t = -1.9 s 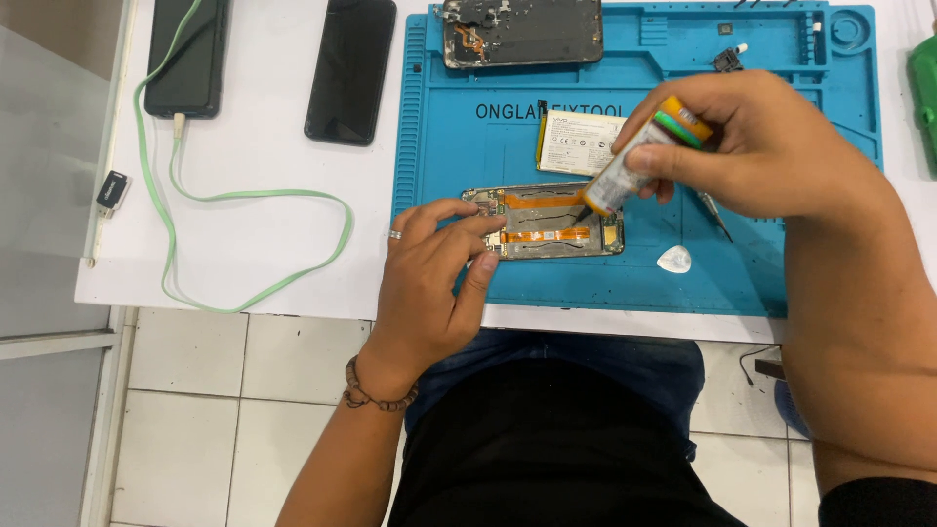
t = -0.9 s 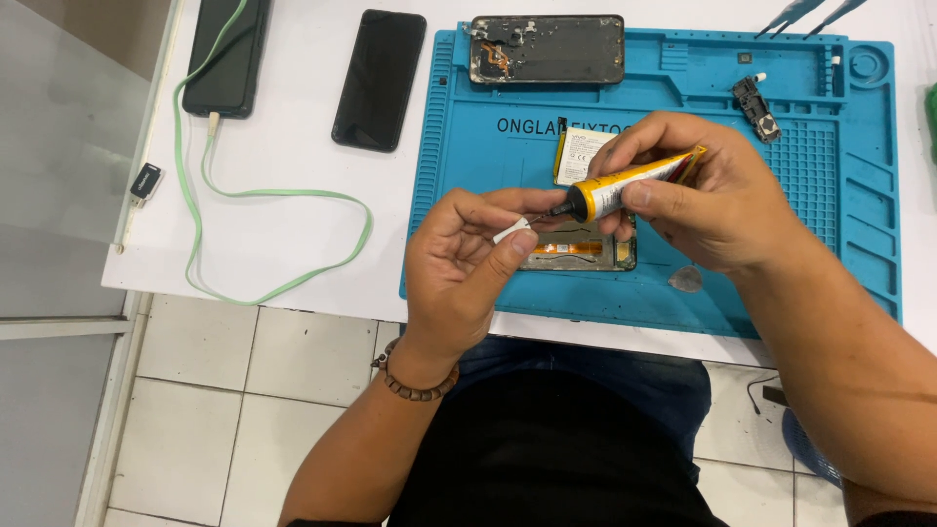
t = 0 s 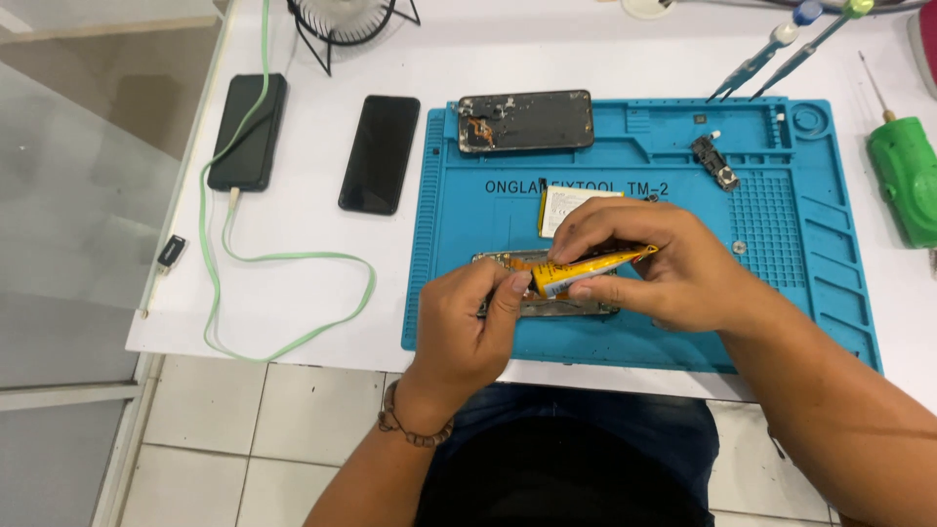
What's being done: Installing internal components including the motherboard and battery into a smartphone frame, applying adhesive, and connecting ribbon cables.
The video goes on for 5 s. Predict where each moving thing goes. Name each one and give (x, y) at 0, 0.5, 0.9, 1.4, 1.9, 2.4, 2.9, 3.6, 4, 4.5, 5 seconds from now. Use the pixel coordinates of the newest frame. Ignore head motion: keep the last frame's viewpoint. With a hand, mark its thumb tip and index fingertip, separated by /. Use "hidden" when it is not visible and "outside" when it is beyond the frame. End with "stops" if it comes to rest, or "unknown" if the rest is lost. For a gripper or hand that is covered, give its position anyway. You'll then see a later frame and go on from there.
yellow adhesive tube: (589, 268) (636, 285) (659, 356) (839, 229) (846, 236) stops
white tube cap: (518, 291) (549, 304) (599, 357) (788, 196) (806, 190) stops
open smartphone frame: (545, 288) (545, 288) (545, 288) (545, 288) (545, 288) (545, 286) (545, 238) (533, 231) (532, 231) (535, 230) (580, 158)
white phone battery: (574, 209) (574, 209) (574, 209) (574, 209) (581, 214) (578, 215) (578, 213) (554, 229) (553, 229) (552, 230) (580, 173)
left hand: (524, 281)/(523, 298) (560, 313)/(554, 306) (608, 368)/(594, 364) (511, 311)/(490, 246) (497, 299)/(482, 250) (497, 303)/(487, 261) (503, 228)/(496, 195) (499, 227)/(489, 197) (510, 232)/(485, 197) (513, 230)/(488, 195) (558, 146)/(551, 95)
right hand: (574, 290)/(561, 262) (615, 302)/(601, 275) (652, 348)/(630, 345) (836, 223)/(848, 222) (603, 236)/(605, 187) (596, 215)/(592, 186) (573, 259)/(583, 180) (545, 268)/(546, 191) (541, 269)/(540, 200) (536, 269)/(541, 199) (607, 179)/(593, 171)

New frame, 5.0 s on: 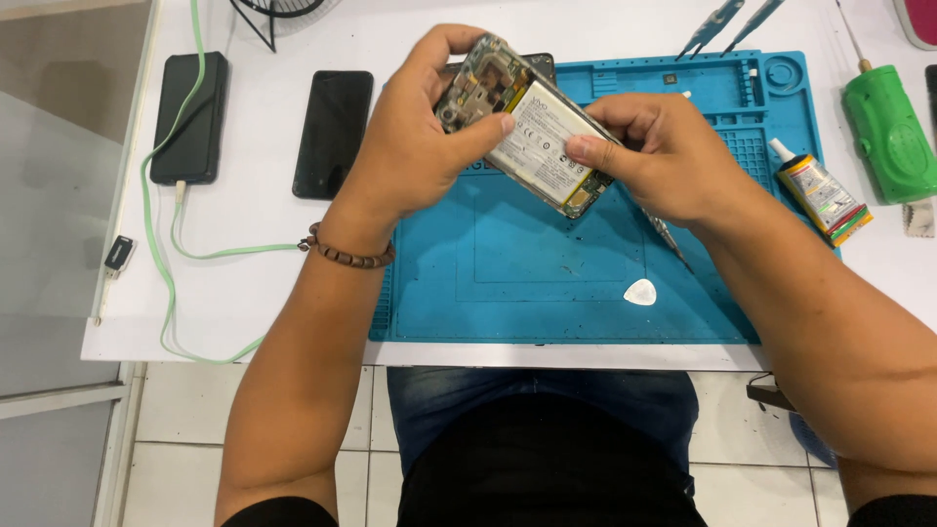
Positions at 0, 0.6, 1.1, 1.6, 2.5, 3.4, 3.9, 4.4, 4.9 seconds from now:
open smartphone frame: (527, 127) (520, 115) (537, 146) (541, 146) (547, 147) (549, 142) (557, 133) (572, 124) (497, 188)
white phone battery: (545, 142) (532, 137) (541, 172) (543, 173) (553, 175) (553, 167) (565, 160) (578, 155) (512, 206)
left hand: (508, 115)/(495, 57) (519, 115)/(489, 57) (534, 128)/(519, 77) (540, 139)/(526, 87) (538, 134)/(529, 86) (502, 111)/(527, 98) (529, 138)/(534, 87) (564, 165)/(540, 88) (494, 234)/(447, 190)
right hand: (568, 148)/(555, 139) (583, 116)/(565, 124) (584, 121)/(573, 114) (573, 134)/(577, 120) (572, 126)/(577, 125) (571, 131)/(570, 130) (578, 124)/(577, 123) (581, 125)/(582, 128) (524, 223)/(525, 208)

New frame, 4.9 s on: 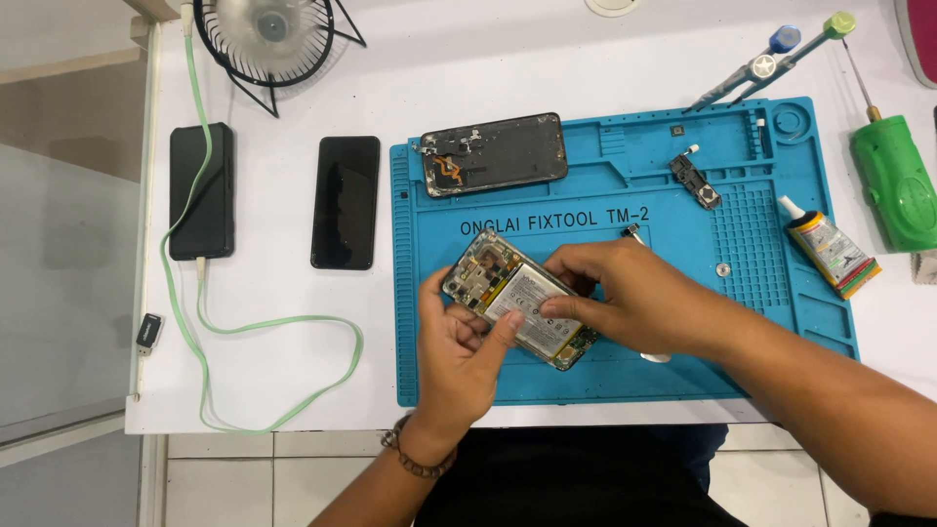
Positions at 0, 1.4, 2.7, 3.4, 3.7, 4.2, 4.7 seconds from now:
white phone battery: (536, 310) (532, 283) (512, 303) stops
small black motherboard cover: (449, 143) hidden (474, 272) (463, 291) stops
left hand: (516, 317)/(466, 270) (429, 152)/(429, 147) (411, 273)/(411, 250) (440, 331)/(451, 318) (444, 330)/(452, 317) (459, 337)/(459, 316) (458, 334)/(460, 314)
right hand: (544, 305)/(543, 286) (546, 322)/(529, 255) (463, 277)/(454, 244) (459, 284)/(445, 265) (458, 278)/(450, 259) (457, 283)/(454, 261) (457, 285)/(460, 276)

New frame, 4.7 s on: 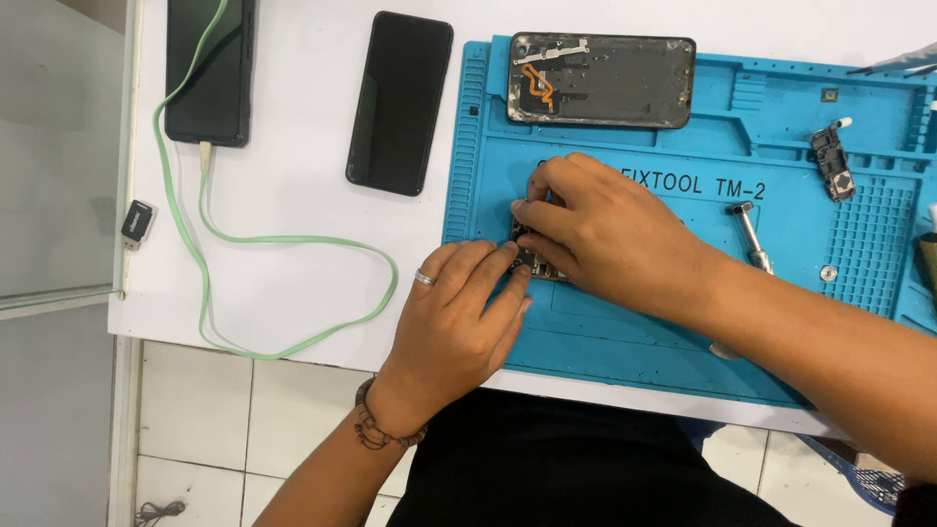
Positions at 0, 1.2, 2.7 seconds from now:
silver precision screwdriver: (754, 240) (754, 240) (816, 206)
left hand: (525, 296)/(530, 273) (546, 303)/(537, 264) (572, 97)/(563, 102)
right hand: (527, 237)/(535, 228) (584, 222)/(563, 184) (804, 202)/(855, 156)

